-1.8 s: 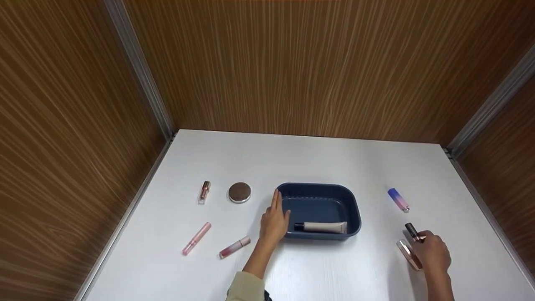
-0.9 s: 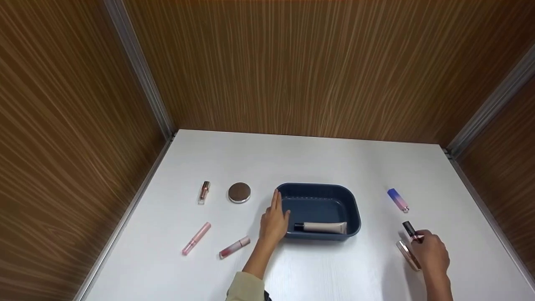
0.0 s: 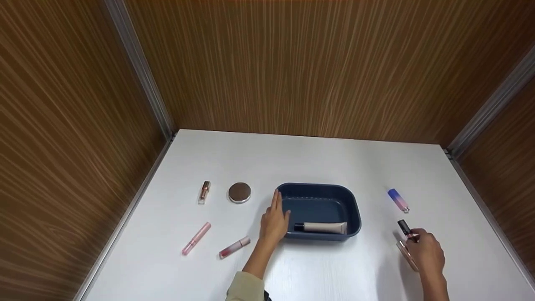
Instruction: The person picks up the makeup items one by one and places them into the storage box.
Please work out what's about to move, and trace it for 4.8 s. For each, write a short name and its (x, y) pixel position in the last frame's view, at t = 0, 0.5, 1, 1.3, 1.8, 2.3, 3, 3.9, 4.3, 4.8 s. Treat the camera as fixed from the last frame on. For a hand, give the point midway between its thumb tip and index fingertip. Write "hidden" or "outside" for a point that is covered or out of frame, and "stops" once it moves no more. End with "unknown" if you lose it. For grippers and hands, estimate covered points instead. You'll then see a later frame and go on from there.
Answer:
black-capped dark lip gloss: (407, 231) (404, 230) (401, 230) (400, 230) (401, 230) (399, 229) (394, 226) (388, 225) (386, 225) (383, 224)
right hand: (415, 234) (412, 233) (408, 232) (407, 233) (407, 233) (406, 231) (401, 229) (397, 228) (394, 227) (391, 226)

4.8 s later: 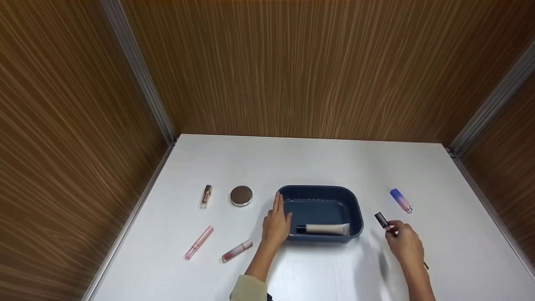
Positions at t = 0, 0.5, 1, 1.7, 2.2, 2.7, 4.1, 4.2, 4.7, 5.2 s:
black-capped dark lip gloss: (385, 224) (381, 222) (378, 221) (372, 220) (369, 219) (364, 219) (344, 218) (343, 218) (338, 217) (336, 218)
right hand: (394, 227) (389, 225) (385, 224) (380, 222) (375, 220) (369, 220) (352, 219) (350, 219) (346, 218) (343, 218)

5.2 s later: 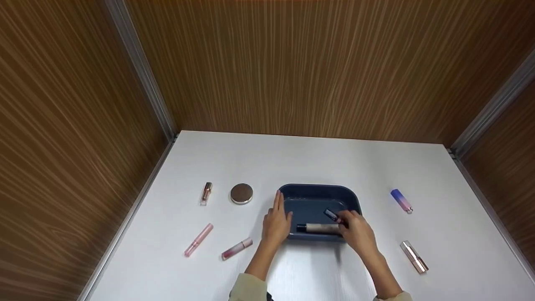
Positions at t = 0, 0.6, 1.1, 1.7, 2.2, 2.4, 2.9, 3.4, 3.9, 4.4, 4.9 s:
black-capped dark lip gloss: (336, 217) (336, 232) stops
right hand: (343, 218) (342, 219) (345, 219) (352, 220) (359, 223) (362, 223) (372, 225) (384, 230) (398, 233) (407, 238) (411, 239)

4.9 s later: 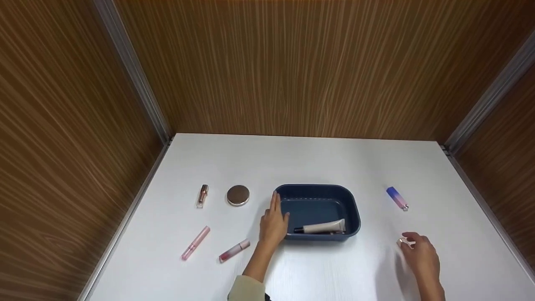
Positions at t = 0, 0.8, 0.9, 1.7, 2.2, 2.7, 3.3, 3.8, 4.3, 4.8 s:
right hand: (407, 236) (411, 243) (411, 243) (414, 249) (414, 250) (413, 249) (410, 248) (410, 247) (408, 246) (405, 245)

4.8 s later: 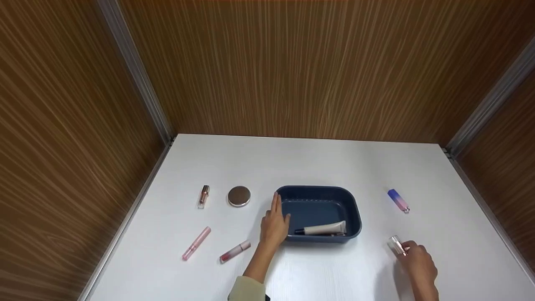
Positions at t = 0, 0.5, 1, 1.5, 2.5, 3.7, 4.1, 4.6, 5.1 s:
shiny silver and rose-gold tube: (399, 247) (397, 246) (395, 245) (394, 245) (389, 239) (380, 235) (377, 234) (375, 232) (373, 230)
right hand: (406, 247) (404, 247) (402, 247) (401, 246) (397, 242) (388, 237) (386, 236) (383, 234) (381, 232)

